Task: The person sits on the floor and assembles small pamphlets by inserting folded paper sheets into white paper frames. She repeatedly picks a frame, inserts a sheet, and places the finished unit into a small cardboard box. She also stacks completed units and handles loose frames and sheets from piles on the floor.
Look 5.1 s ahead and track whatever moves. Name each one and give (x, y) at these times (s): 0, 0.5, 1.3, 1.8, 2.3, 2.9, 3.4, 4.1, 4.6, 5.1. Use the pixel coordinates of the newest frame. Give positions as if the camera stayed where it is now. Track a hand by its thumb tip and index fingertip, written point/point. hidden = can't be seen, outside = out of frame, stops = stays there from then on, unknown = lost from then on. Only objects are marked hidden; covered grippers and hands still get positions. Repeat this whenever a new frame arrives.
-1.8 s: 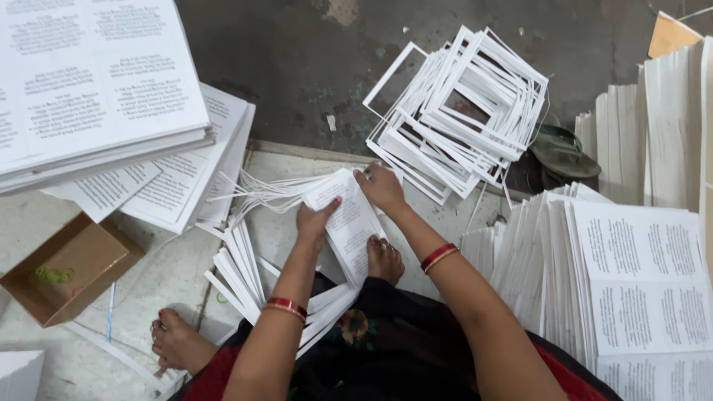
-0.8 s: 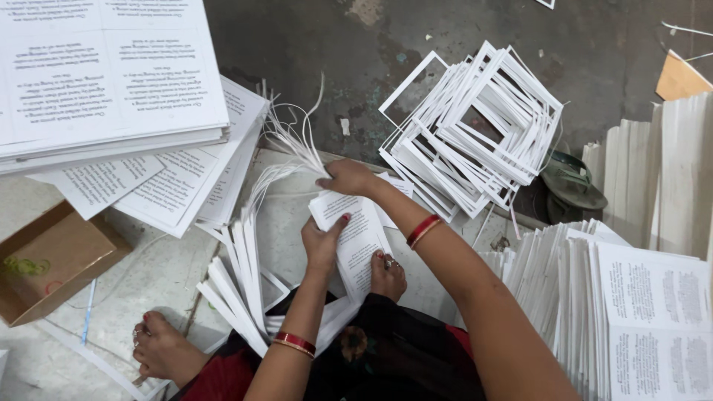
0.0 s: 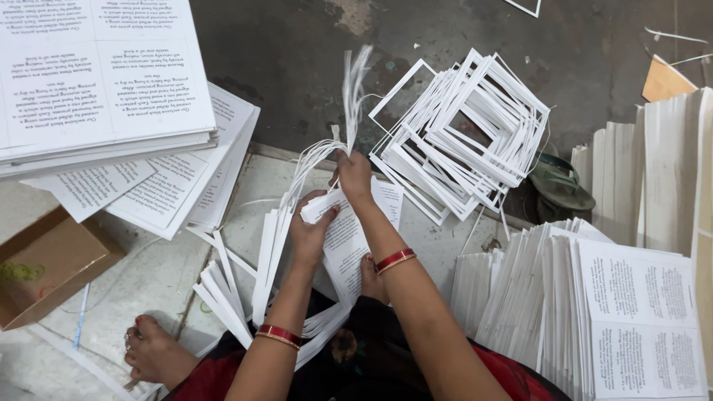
bundle of white paper frame offcuts: (276, 267) (275, 267) (276, 255) (268, 286) (271, 297) (273, 296) (264, 302) (281, 306) (281, 310) (272, 317)
small stack of printed cards: (334, 216) (333, 217) (333, 217) (329, 216) (328, 223) (324, 228) (324, 228) (324, 225) (308, 254) (305, 214)
left hand: (335, 209)/(325, 194) (332, 209)/(326, 198) (328, 205)/(323, 194) (326, 210)/(312, 194) (326, 230)/(314, 219) (334, 224)/(307, 219) (339, 226)/(310, 216) (336, 228)/(306, 236) (296, 258)/(291, 244) (306, 229)/(291, 212)
right hand: (337, 148)/(335, 165) (337, 149)/(335, 158) (337, 146)/(334, 156) (348, 170)/(325, 192) (310, 191)/(331, 193) (293, 183)/(313, 196) (282, 194)/(306, 193) (322, 152)/(328, 171) (306, 143)/(318, 159) (303, 231)/(291, 198)

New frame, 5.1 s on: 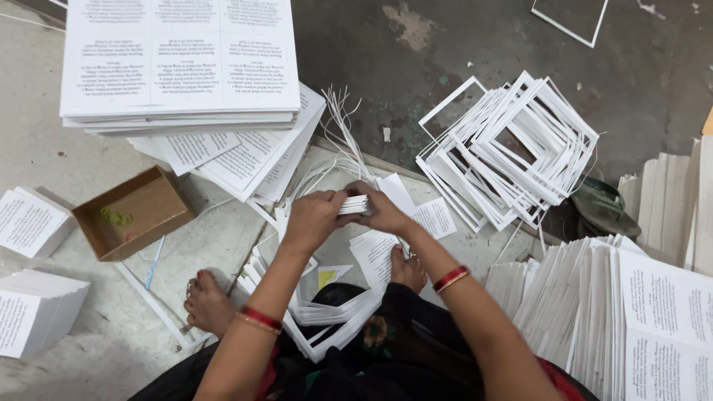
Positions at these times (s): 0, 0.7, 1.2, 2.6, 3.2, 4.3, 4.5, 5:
bundle of white paper frame offcuts: (312, 295) (312, 295) (312, 295) (312, 295) (303, 265) (292, 255) (298, 264) (301, 274)
small stack of printed cards: (353, 205) (351, 202) (347, 202) (3, 195) hidden hidden hidden hidden
small stack of printed cards: (375, 256) (375, 256) (375, 256) (375, 256) (382, 251) (369, 245) (337, 236) (339, 222)
left hand: (353, 218)/(342, 201) (354, 219)/(317, 171) (338, 220)/(314, 194) outside (389, 255)/(366, 223) (367, 256)/(347, 235) (337, 247)/(324, 233) (337, 237)/(325, 215)
right hand: (349, 221)/(341, 189) (348, 216)/(350, 192) (347, 218)/(341, 196) (361, 203)/(353, 180) (369, 222)/(390, 213) (370, 171)/(371, 182) (355, 173)/(363, 187) (361, 235)/(349, 200)

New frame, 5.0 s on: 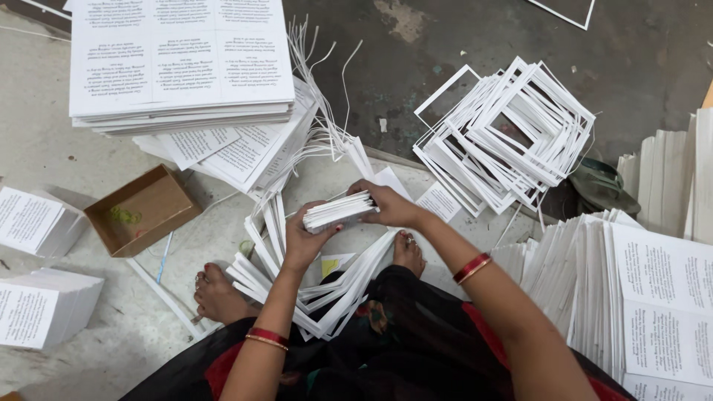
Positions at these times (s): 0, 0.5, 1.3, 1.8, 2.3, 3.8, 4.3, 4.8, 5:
bundle of white paper frame offcuts: (306, 267) (306, 267) (306, 267) (306, 267) (306, 267) (306, 267) (323, 260) (363, 241) (462, 167)
small stack of printed cards: (340, 212) (332, 213) (254, 175) (98, 187) (200, 218) (15, 200) hidden hidden hidden
left hand: (339, 228)/(327, 206) (342, 226)/(319, 191) (266, 188)/(250, 174) (108, 195)/(78, 181) (214, 230)/(188, 206) (22, 206)/outside (178, 215)/(153, 212) (135, 215)/(106, 206) (124, 223)/(89, 215)
right hand: (363, 225)/(349, 191) (351, 223)/(348, 205) (280, 198)/(279, 152) (224, 206)/(212, 153) (218, 226)/(204, 185) (346, 167)/(344, 134) (366, 206)/(397, 187) (408, 199)/(413, 185) (524, 96)/(546, 71)

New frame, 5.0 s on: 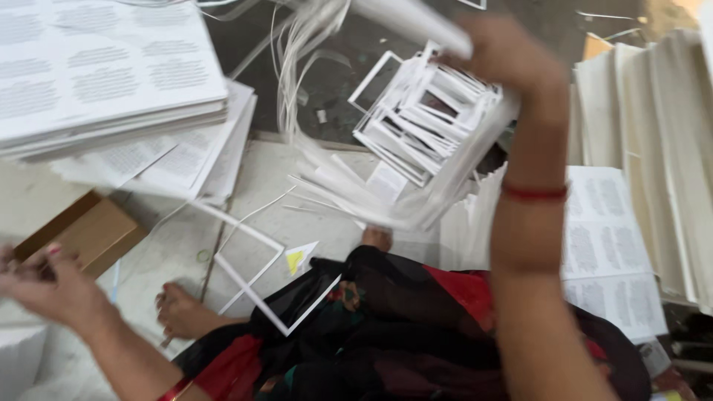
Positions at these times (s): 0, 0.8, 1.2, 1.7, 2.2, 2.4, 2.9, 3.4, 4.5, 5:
bundle of white paper frame offcuts: (396, 128) (455, 84) (445, 89) stops
single printed card: (385, 182) (385, 182) (385, 179) (371, 165) (286, 148) (265, 177) (252, 165) (197, 218) (164, 206) outside
single printed card: (332, 175) (332, 175) (343, 196) (296, 195) (149, 220) (191, 187) (198, 187) (199, 212) (187, 195) outside
single white paper frame: (278, 262) (278, 262) (272, 259) (292, 270) (293, 257) (303, 228) (349, 261) (256, 321) (245, 292) (245, 292)
left hand: (60, 258)/(15, 256) (278, 214)/(277, 208) (343, 188)/(353, 177) (272, 196)/(271, 184) (94, 215)/(145, 160) (201, 167)/(170, 162) (190, 178)/(176, 165) (145, 213)/(181, 147) outside outside
right hand: (436, 62)/(450, 39) (437, 120)/(435, 134) (366, 189)/(405, 182) (386, 166)/(389, 153) (332, 129)/(331, 118) (345, 145)/(343, 127) (298, 164)/(290, 164) (255, 202)/(255, 192) (218, 196)/(212, 173) outside

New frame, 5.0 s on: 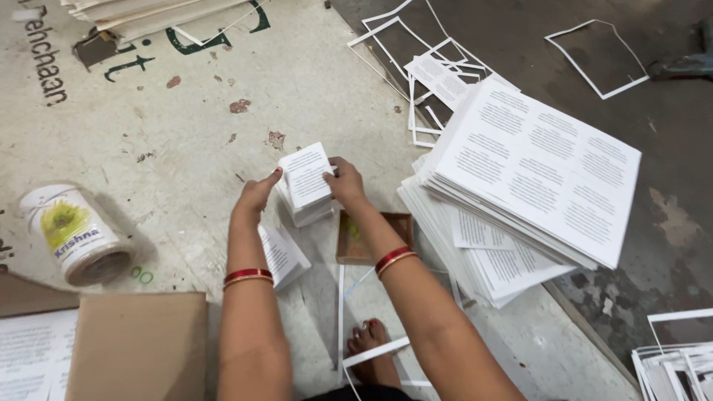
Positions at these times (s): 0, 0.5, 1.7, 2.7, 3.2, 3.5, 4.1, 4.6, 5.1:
tall stack of printed cards: (308, 185) (303, 191) (303, 206) (382, 295) (380, 298) (352, 266) (284, 271) (382, 297) (460, 357)
green rubber band: hidden hidden hidden hidden hidden hidden (356, 224) (433, 266) (510, 319)
left hand: (286, 161)/(266, 183) (301, 184)/(283, 199) (303, 214)/(292, 184) (383, 326)/(354, 251) (384, 331)/(356, 267) (355, 295)/(341, 256) (263, 309)/(282, 252) (349, 317)/(385, 266) (411, 340)/(454, 302)
right hand: (320, 171)/(323, 158) (304, 172)/(328, 175) (308, 215)/(317, 191) (380, 332)/(396, 256) (383, 333)/(387, 271) (372, 305)/(378, 234) (356, 228)/(355, 222) (441, 270)/(438, 271) (512, 313)/(492, 309)

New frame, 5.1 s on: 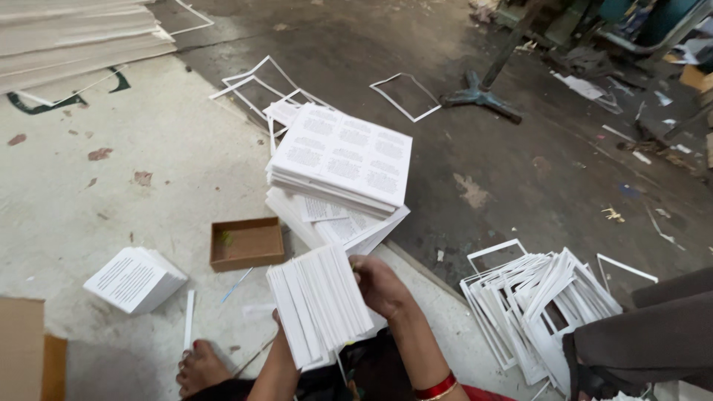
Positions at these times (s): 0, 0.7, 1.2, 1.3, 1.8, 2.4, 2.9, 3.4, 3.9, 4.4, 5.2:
tall stack of printed cards: (320, 304) (374, 351) (356, 306) (353, 304) (306, 289) (286, 275) (278, 286) (220, 247) (183, 209) (178, 206) (178, 206)
tall stack of printed cards: (135, 281) (135, 281) (135, 281) (135, 281) (135, 281) (135, 281) (135, 281) (135, 281) (135, 281) (136, 281) (155, 293)
green rubber band: (354, 267) (378, 340) (368, 306) (362, 301) (335, 282) (285, 269) hidden hidden hidden (172, 193) (172, 193)
left hand: (280, 306)/(316, 271) (346, 378)/(375, 306) (339, 319)/(356, 288) (336, 316)/(352, 285) (287, 307)/(307, 278) (290, 306)/(262, 256) (290, 314)/(250, 260) (223, 251)/(203, 237) (186, 192)/(170, 215) (87, 283)/(69, 303) (166, 298)/(158, 284)
right hand: (354, 262)/(340, 264) (374, 261)/(369, 274) (380, 330)/(361, 315) (356, 344)/(351, 327) (337, 286)/(343, 283) (320, 256)/(302, 245) (304, 270)/(290, 253) (328, 255)/(300, 247) (324, 272)/(303, 271) (163, 254)/(178, 250) (158, 292)/(172, 270)

